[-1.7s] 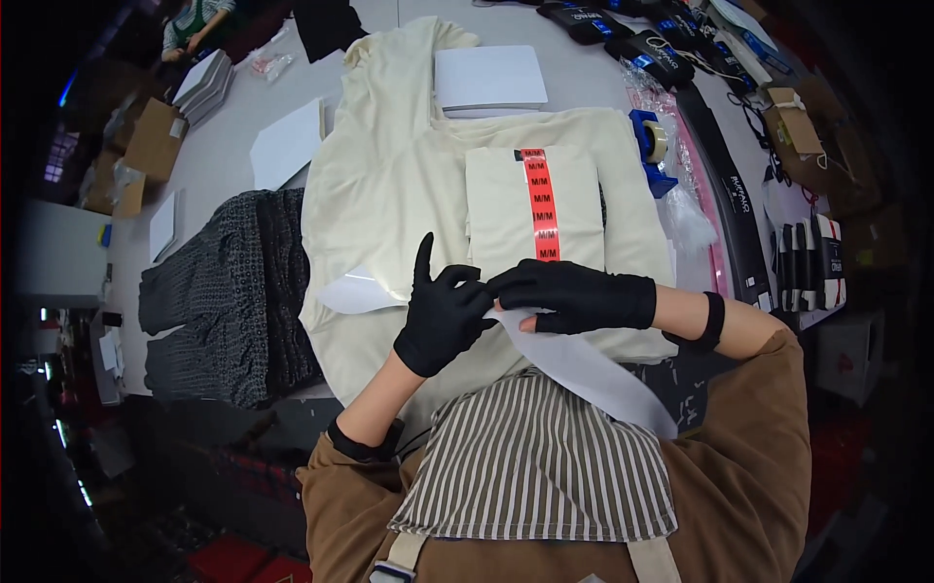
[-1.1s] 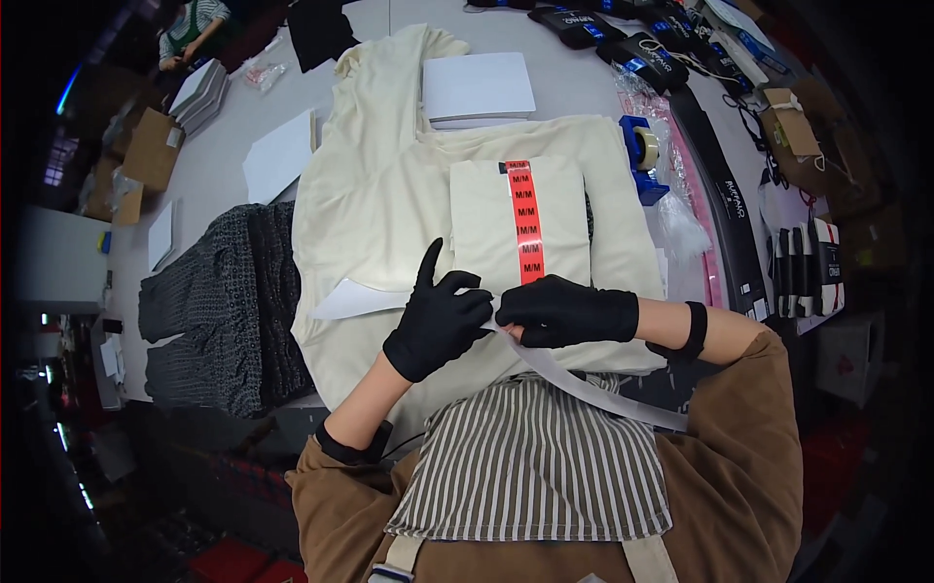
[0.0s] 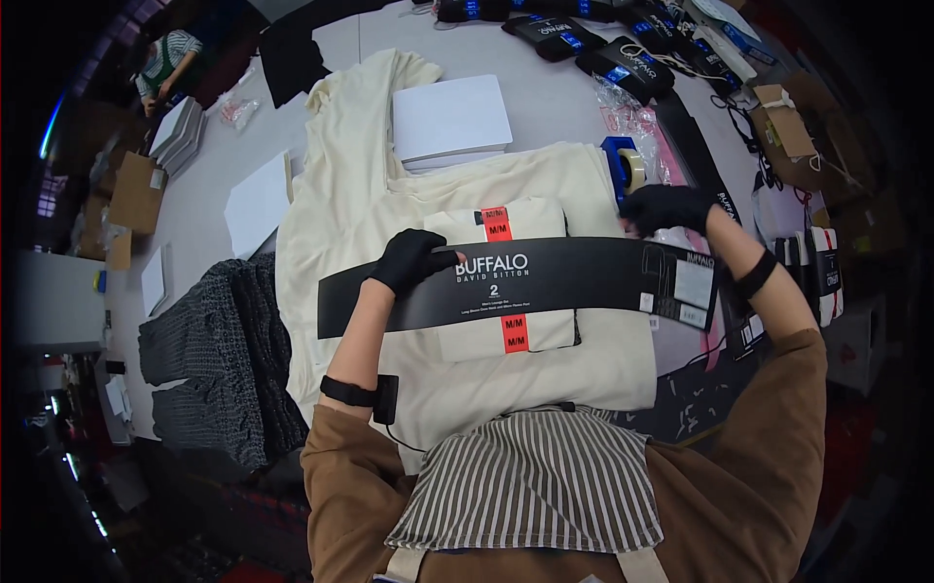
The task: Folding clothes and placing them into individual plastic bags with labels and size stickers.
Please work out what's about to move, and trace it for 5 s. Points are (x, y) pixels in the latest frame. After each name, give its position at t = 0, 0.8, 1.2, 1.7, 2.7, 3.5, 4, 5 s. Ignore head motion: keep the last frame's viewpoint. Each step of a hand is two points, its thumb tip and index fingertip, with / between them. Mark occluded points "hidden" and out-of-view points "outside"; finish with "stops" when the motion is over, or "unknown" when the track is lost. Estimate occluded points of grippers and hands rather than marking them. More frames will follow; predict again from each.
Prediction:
black Buffalo paper band: (504, 280) (506, 275) (506, 278) (651, 248) (593, 291) (585, 296) (587, 294) (366, 325)
folded clothing set with red size sticker: (504, 277) (501, 278) (506, 281) (489, 272) (492, 292) (486, 297) stops
left hand: (465, 259)/(433, 264) (467, 262)/(433, 260) (458, 266)/(440, 269) (415, 306)/(409, 286) (555, 254)/(555, 236) (643, 266)/(638, 262) (660, 274)/(653, 270) (637, 276)/(635, 271)
right hand: (634, 234)/(635, 228) (546, 252)/(568, 240) (550, 255)/(559, 245) (567, 299)/(569, 256) (658, 258)/(656, 263) (661, 270)/(659, 273) (669, 269)/(657, 260) (647, 285)/(653, 280)

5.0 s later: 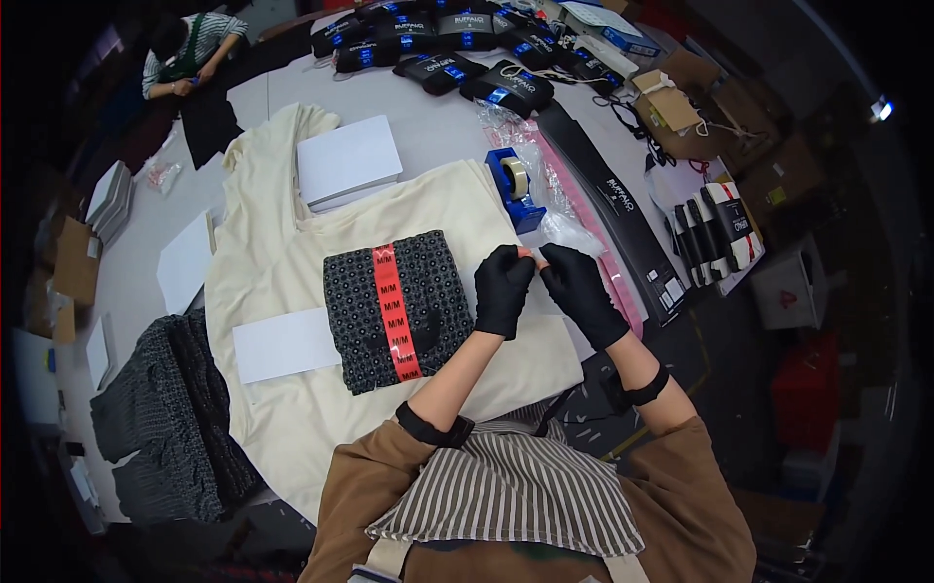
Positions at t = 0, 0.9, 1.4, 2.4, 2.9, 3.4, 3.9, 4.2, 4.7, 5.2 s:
black Buffalo paper band: (289, 344) (503, 284) (505, 280) (396, 319) (391, 318) (388, 319) stops
left hand: (529, 258)/(527, 255) (511, 402)/(524, 393) (310, 345)/(307, 326) (365, 333)/(340, 298) (358, 332)/(349, 311) (348, 326)/(354, 309) (364, 335)/(373, 319) (383, 332)/(369, 317) (353, 327)/(345, 316) (350, 305)/(360, 321)
right hand: (539, 263)/(544, 258) (558, 316)/(544, 313) (488, 299)/(480, 288) (441, 310)/(453, 272) (425, 307)/(435, 273) (418, 308)/(433, 274) (407, 301)/(429, 267) (391, 305)/(390, 276) (374, 308)/(379, 278) (377, 316)/(376, 287)

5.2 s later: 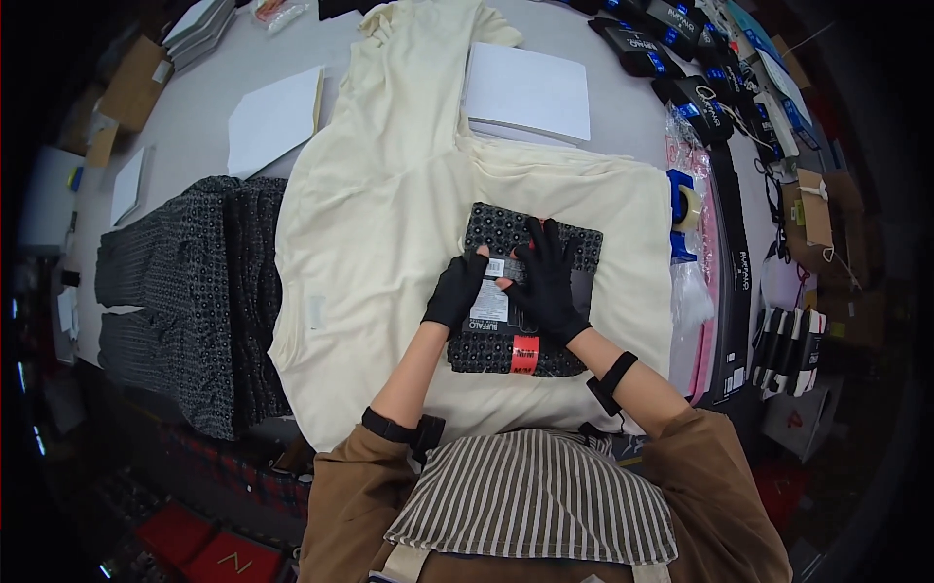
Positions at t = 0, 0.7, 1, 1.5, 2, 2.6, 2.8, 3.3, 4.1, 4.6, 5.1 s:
black Buffalo paper band: (508, 294) (499, 297) (499, 297) (499, 297) (546, 296) (555, 290) (492, 275) (676, 304) (803, 408) (811, 353) (819, 349)
folded clothing set with red size sticker: (525, 291) (525, 291) (525, 291) (525, 291) (534, 293) (541, 292) (494, 277) (674, 312) (802, 411) (809, 354) (817, 349)
left hand: (473, 254)/(472, 272) (654, 247)/(654, 234) (655, 252)/(656, 244) (663, 254)/(660, 247) (481, 263)/(479, 266) (475, 278)/(465, 253) (420, 242)/(429, 250) (668, 294)/(670, 293) (811, 399)/(797, 393) (808, 347)/(794, 347) (728, 383)/(720, 388)
right hand: (502, 283)/(517, 251) (692, 231)/(680, 235) (680, 240)/(673, 249) (681, 287)/(672, 294) (486, 302)/(497, 287) (497, 297)/(515, 282) (541, 285)/(550, 288) (762, 397)/(741, 368) (816, 408)/(809, 398) (826, 342)/(812, 343) (820, 371)/(817, 361)

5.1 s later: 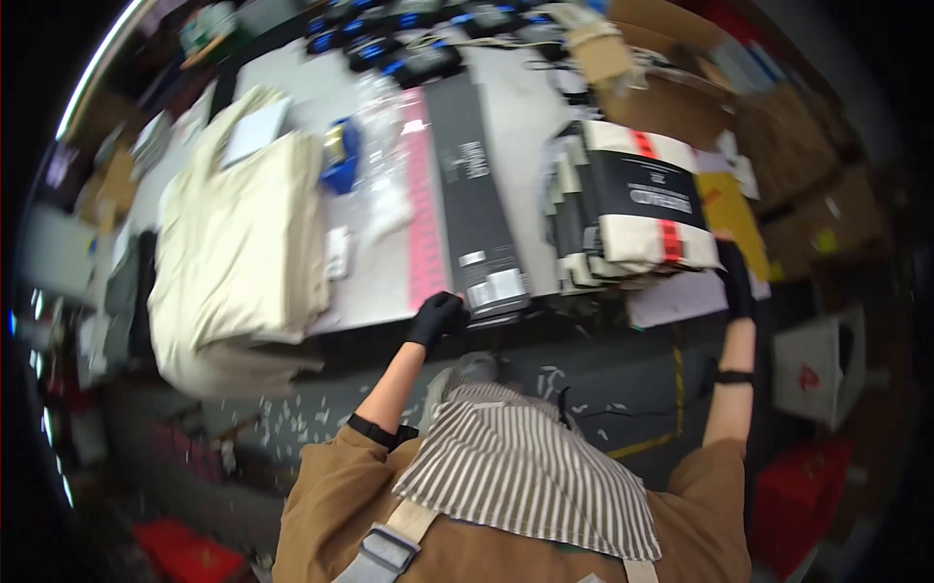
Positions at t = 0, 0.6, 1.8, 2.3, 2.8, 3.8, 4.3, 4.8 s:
white barcode hang tag: (339, 252) (336, 265) (378, 214) (229, 404) (157, 344) (160, 310) hidden hidden
cream long-sleeve shirt: (233, 248) (233, 248) (233, 248) (233, 248) (233, 248) (233, 248) (223, 269) (221, 275)
left hand: (458, 295)/(460, 307) (328, 241)/(328, 238) (372, 192)/(380, 197) (234, 384)/(252, 384) (154, 331)/(161, 323) (158, 313)/(158, 313) (171, 316)/(169, 312) (184, 314)/(181, 316)
right hand: (727, 246)/(718, 235) (542, 275)/(540, 274) (422, 415)/(420, 407) (237, 384)/(240, 381) (155, 338)/(162, 334) (154, 309)/(162, 310) (168, 276)/(169, 275) (175, 296)/(173, 295)

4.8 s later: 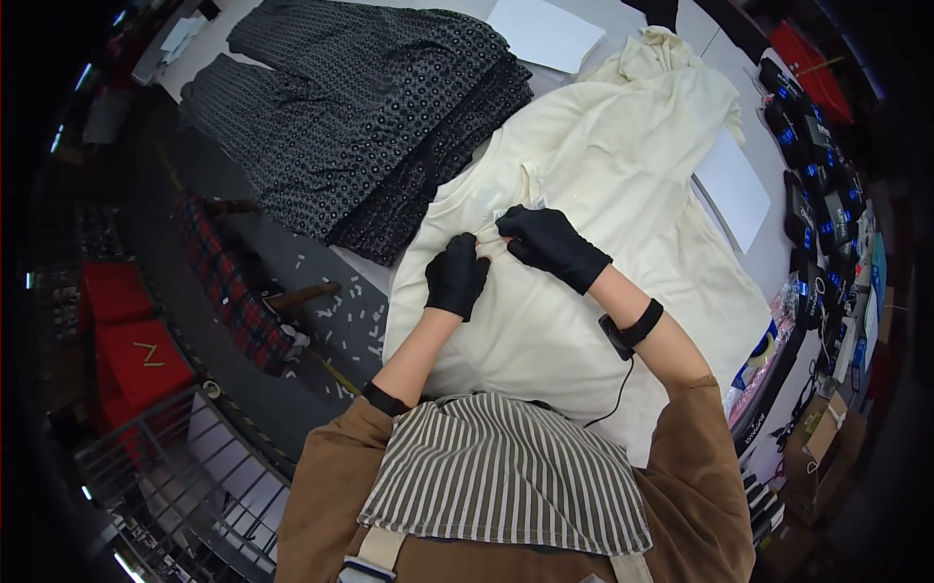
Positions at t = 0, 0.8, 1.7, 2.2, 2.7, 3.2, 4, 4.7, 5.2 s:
white barcode hang tag: hidden (517, 214) (497, 194) (487, 203) (494, 209) (506, 204) hidden hidden hidden
cream long-sleeve shirt: (584, 277) (586, 259) (601, 256) stops
dark patterned pants: (350, 109) (350, 109) (309, 82) (321, 70) (324, 72) (321, 79) (336, 82) stops
left hand: (486, 257)/(473, 248) (460, 256)/(449, 255) (394, 116)/(405, 83) (430, 87)/(455, 78) (422, 71)/(439, 65) (432, 72)/(431, 80) (459, 147)/(466, 146) (457, 164)/(467, 164) (456, 168)/(464, 169)
right hand: (513, 240)/(513, 235) (484, 254)/(480, 249) (411, 160)/(415, 163) (415, 87)/(407, 96) (410, 93)/(412, 105) (435, 82)/(447, 85) (475, 173)/(478, 157) (473, 175)/(469, 170) (471, 174)/(472, 175)

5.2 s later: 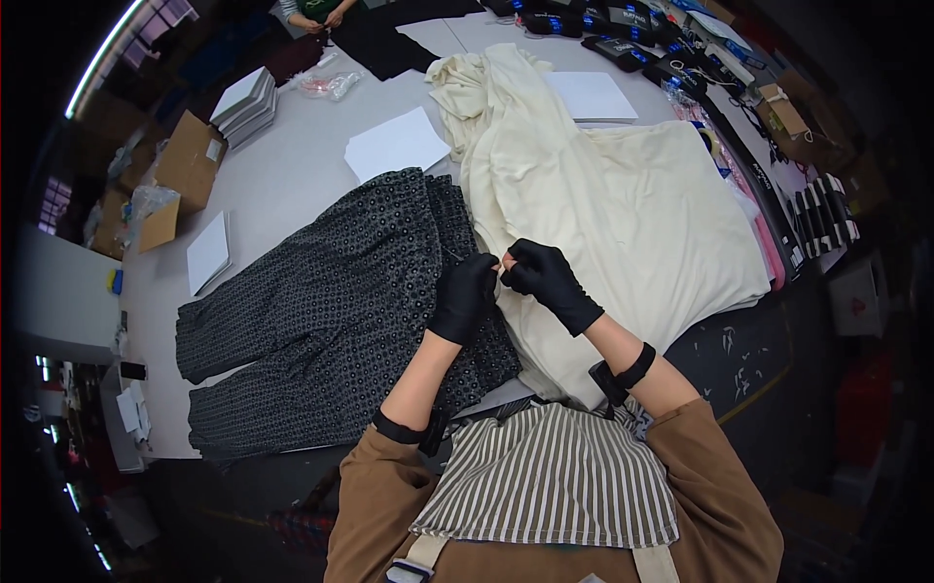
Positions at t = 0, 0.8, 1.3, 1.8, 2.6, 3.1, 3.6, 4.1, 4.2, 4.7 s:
white barcode hang tag: hidden (527, 260) (447, 230) stops
cream long-sleeve shirt: (601, 226) (601, 226) (601, 226) (601, 226) (601, 226) (585, 190) (595, 203) (602, 188) (602, 188) (602, 202)
white paper insert sheet: (595, 96) (595, 96) (585, 99) (590, 101) (566, 257) (576, 260) (576, 260) (577, 254) (581, 251) (585, 257)
left hand: (493, 269)/(497, 265) (516, 257)/(503, 249) (501, 246)/(482, 229) (503, 227)/(487, 204) (586, 266)/(574, 246) (513, 311)/(506, 308) (540, 309)/(535, 306) (539, 284)/(525, 257) (545, 275)/(523, 240) (536, 328)/(516, 310)
right hand: (507, 261)/(504, 262) (547, 177)/(541, 172) (615, 96)/(622, 90) (629, 99)/(631, 102) (624, 263)/(616, 261) (503, 229)/(487, 212) (511, 220)/(509, 213) (588, 215)/(588, 212) (620, 214)/(623, 219) (526, 225)/(518, 210)

